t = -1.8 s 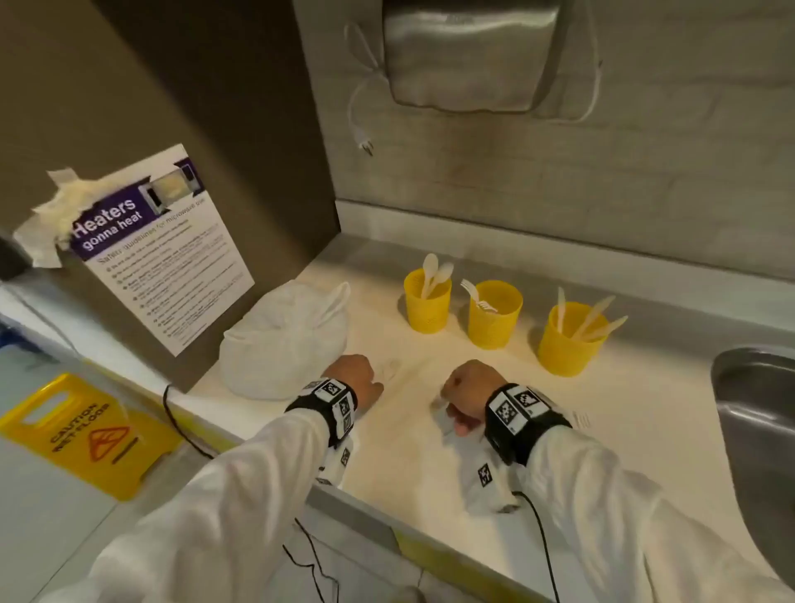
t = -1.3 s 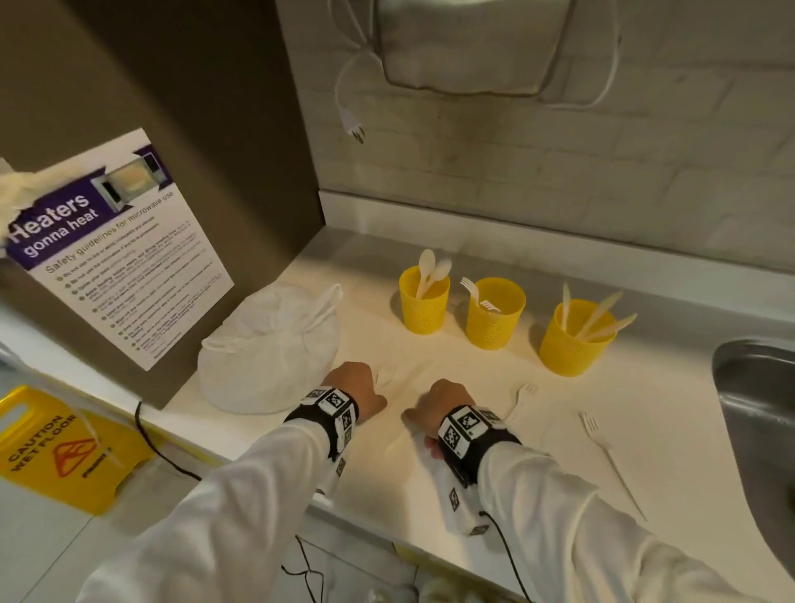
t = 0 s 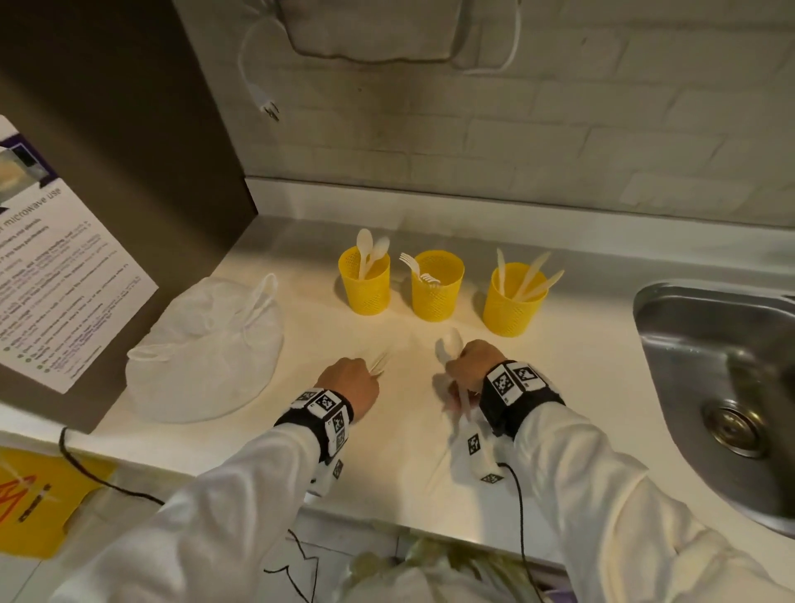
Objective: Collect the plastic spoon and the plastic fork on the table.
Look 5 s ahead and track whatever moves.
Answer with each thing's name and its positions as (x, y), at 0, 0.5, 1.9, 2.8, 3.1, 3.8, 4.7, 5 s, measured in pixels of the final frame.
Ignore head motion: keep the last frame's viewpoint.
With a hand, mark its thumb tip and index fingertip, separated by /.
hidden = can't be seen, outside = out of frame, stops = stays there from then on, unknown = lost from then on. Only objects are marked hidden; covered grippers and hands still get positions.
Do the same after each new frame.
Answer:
bunch of white plastic cutlery: (378, 366) (417, 391) (443, 340) (470, 407) (471, 407) (502, 394) (436, 320) (387, 281)
white plastic fork: (545, 394) (545, 394) (545, 394) (554, 393) (565, 396) hidden hidden hidden
white plastic spoon: (441, 463) (441, 463) (441, 463) (441, 463) (441, 463) (554, 421) (471, 291) hidden
left hand: (364, 377)/(359, 379) (412, 415)/(401, 412) (467, 320)/(470, 341) (470, 446)/(453, 427) (468, 427)/(454, 422) (500, 436)/(486, 416) (460, 306)/(465, 317) (407, 261)/(419, 266)
right hand: (450, 368)/(456, 374) (455, 381)/(468, 375) (451, 340)/(443, 359) (552, 433)/(561, 410) (561, 407)/(569, 400) (571, 436)/(577, 444) (485, 309)/(466, 312) (410, 295)/(390, 270)

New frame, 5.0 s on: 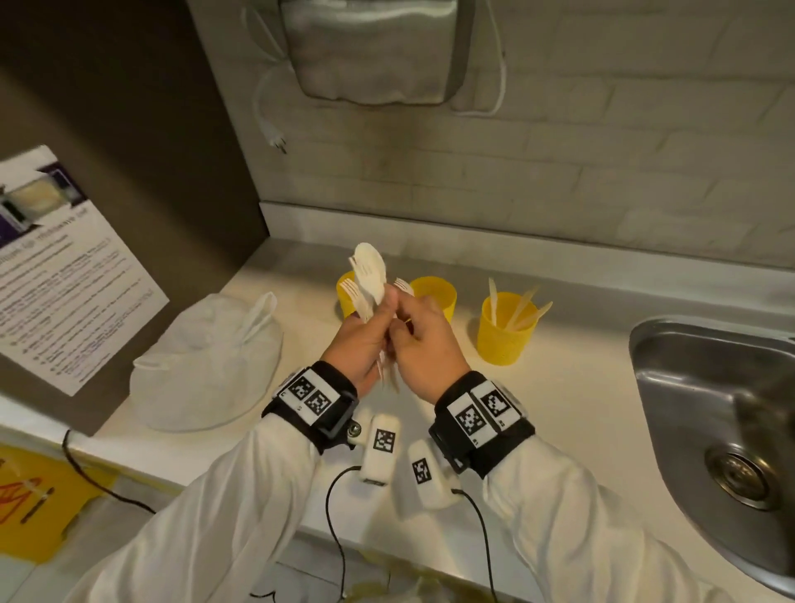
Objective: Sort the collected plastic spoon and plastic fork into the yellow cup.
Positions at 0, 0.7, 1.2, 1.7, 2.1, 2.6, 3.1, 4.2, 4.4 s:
bunch of white plastic cutlery: (373, 305) (347, 287) (340, 269) (327, 271) (326, 266) (331, 265) (334, 265) (337, 273) (331, 270)
white plastic knives: hidden hidden (360, 247) (393, 205) (407, 214) (395, 220) (400, 216) (421, 205) (407, 213)
left hand: (390, 286)/(406, 291) (373, 293)/(384, 277) (376, 288)/(376, 281) (356, 292)/(372, 278) (351, 295)/(371, 279) (357, 295)/(386, 283) (361, 292)/(391, 281) (375, 263)/(381, 269) (369, 260)/(375, 265)
right hand: (393, 318)/(376, 294) (401, 246)/(388, 234) (364, 240)/(366, 234) (426, 174)/(425, 170) (386, 194)/(384, 187) (370, 216)/(369, 218) (368, 205)/(375, 220) (407, 155)/(422, 214) (392, 178)/(392, 228)

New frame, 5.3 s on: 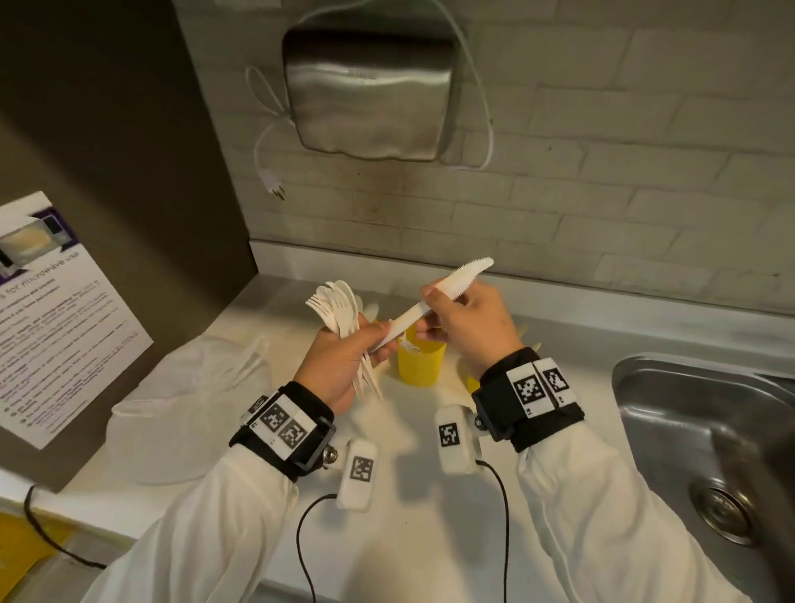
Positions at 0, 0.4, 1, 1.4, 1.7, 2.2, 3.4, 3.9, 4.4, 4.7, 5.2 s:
bunch of white plastic cutlery: (348, 328) (390, 325) (417, 328) (405, 301) (401, 292) (390, 279) (401, 286) (397, 287) (403, 289) (402, 291) (400, 272)
white plastic knives: (434, 302) (535, 307) (491, 342) hidden hidden hidden hidden hidden hidden hidden hidden
bunch of white plastic forks: hidden hidden hidden hidden hidden hidden (490, 230) (431, 256) (478, 243) (505, 259) (442, 258)
left hand: (384, 327)/(378, 330) (423, 318)/(413, 334) (454, 344)/(437, 332) (430, 327)/(403, 335) (421, 322)/(430, 314) (407, 304)/(408, 283) (410, 303)/(406, 279) (414, 301)/(405, 281) (415, 311)/(408, 290) (409, 310)/(402, 289) (413, 286)/(395, 278)
right hand: (424, 290)/(424, 298) (524, 293)/(529, 309) (490, 317)/(509, 290) (437, 283)/(439, 269) (427, 272)/(423, 274) (421, 280)/(419, 271) (517, 200)/(513, 200) (421, 266)/(416, 256) (464, 234)/(463, 235) (513, 228)/(516, 229) (410, 276)/(425, 290)

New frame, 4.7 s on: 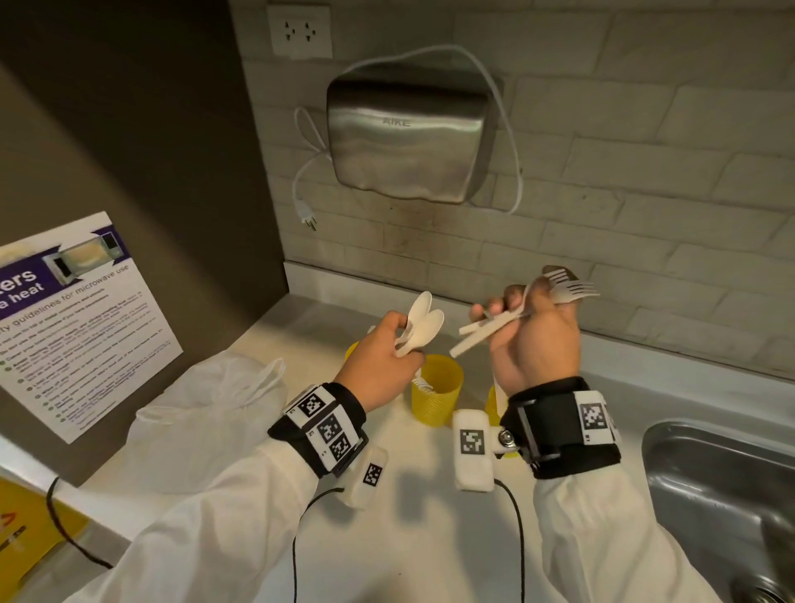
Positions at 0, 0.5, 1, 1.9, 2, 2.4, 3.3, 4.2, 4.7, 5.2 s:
bunch of white plastic cutlery: (416, 331) (415, 313) (415, 315) (426, 338) (430, 338) (429, 342) (421, 348) (423, 312) (428, 307) (386, 276)
bunch of white plastic forks: (522, 311) (456, 305) (479, 294) (519, 332) (494, 328) (487, 333) (469, 317) (451, 387) (446, 379) (449, 338)
left hand: (422, 351)/(416, 329) (427, 327)/(410, 318) (419, 336)/(409, 314) (457, 349)/(432, 362) (461, 350)/(438, 355) (439, 319)/(451, 339) (428, 341)/(433, 362) (451, 324)/(431, 346) (429, 327)/(421, 330) (414, 276)/(408, 285)
right hand: (533, 280)/(535, 282) (422, 320)/(436, 335) (460, 301)/(461, 313) (500, 281)/(484, 309) (458, 301)/(460, 331) (446, 324)/(449, 323) (446, 313)/(450, 334) (460, 310)/(420, 361) (446, 319)/(409, 348) (436, 333)/(430, 344)

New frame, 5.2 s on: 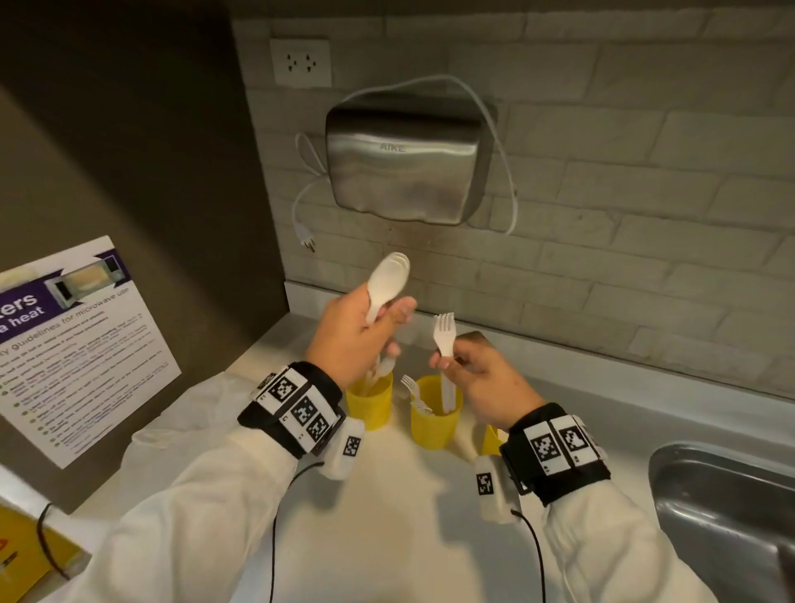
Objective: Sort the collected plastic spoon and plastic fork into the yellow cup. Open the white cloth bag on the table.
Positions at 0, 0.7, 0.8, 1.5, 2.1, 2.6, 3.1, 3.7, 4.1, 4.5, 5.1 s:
white cloth bag: (193, 433) (193, 433) (193, 433) (193, 433) (193, 433) (193, 433) (193, 433) (220, 441) (231, 447) (284, 476) (362, 519)
bunch of white plastic cutlery: (381, 298) (399, 333) (395, 335) (362, 340) (370, 372) stops
bunch of white plastic forks: (446, 361) (418, 310) (411, 315) (443, 354) (411, 381) (418, 393) stops
left hand: (409, 299)/(403, 307) (405, 343)/(404, 349) (403, 350)/(397, 351) (369, 334)/(358, 340) (387, 402)/(360, 343) (384, 399)/(356, 339) (287, 423)/(262, 386) (173, 446)/(146, 425) (190, 458)/(189, 446) (266, 493)/(247, 470) (323, 484)/(307, 444)
right hand: (433, 356)/(427, 366) (402, 323)/(399, 317) (397, 327)/(392, 325) (429, 350)/(427, 353) (415, 383)/(425, 352) (434, 424)/(424, 408) (373, 399)/(377, 388) (212, 439)/(250, 399) (230, 452)/(254, 417) (293, 478)/(309, 439) (414, 485)/(429, 449)

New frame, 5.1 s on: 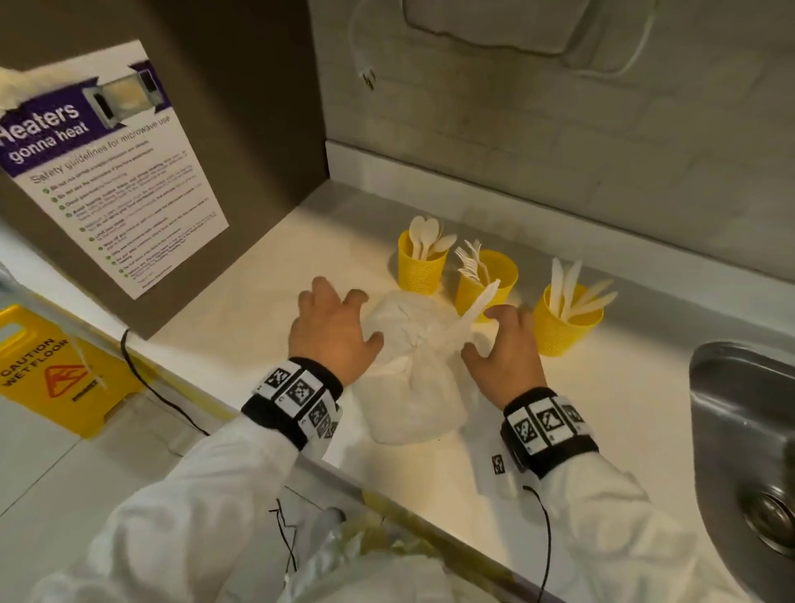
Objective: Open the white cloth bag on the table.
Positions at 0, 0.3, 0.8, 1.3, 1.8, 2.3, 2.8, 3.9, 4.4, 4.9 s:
white cloth bag: (415, 368) (414, 373) (411, 370) (419, 361) (417, 362) (429, 338) (440, 330) (418, 364) (412, 366) (414, 369)
left hand: (380, 334)/(363, 299) (414, 340)/(420, 332) (365, 297)/(369, 284) (367, 267)/(368, 266) (395, 269)/(370, 290) (370, 234)/(383, 242) (358, 188)/(352, 202) (359, 267)/(374, 252) (352, 303)/(355, 306) (374, 324)/(364, 299)
right hand: (466, 345)/(483, 315) (428, 367)/(440, 357) (470, 382)/(481, 382) (486, 328)/(482, 332) (466, 306)/(477, 325) (498, 282)/(482, 295) (532, 241)/(523, 240) (472, 331)/(476, 339) (490, 323)/(484, 323) (468, 342)/(470, 330)

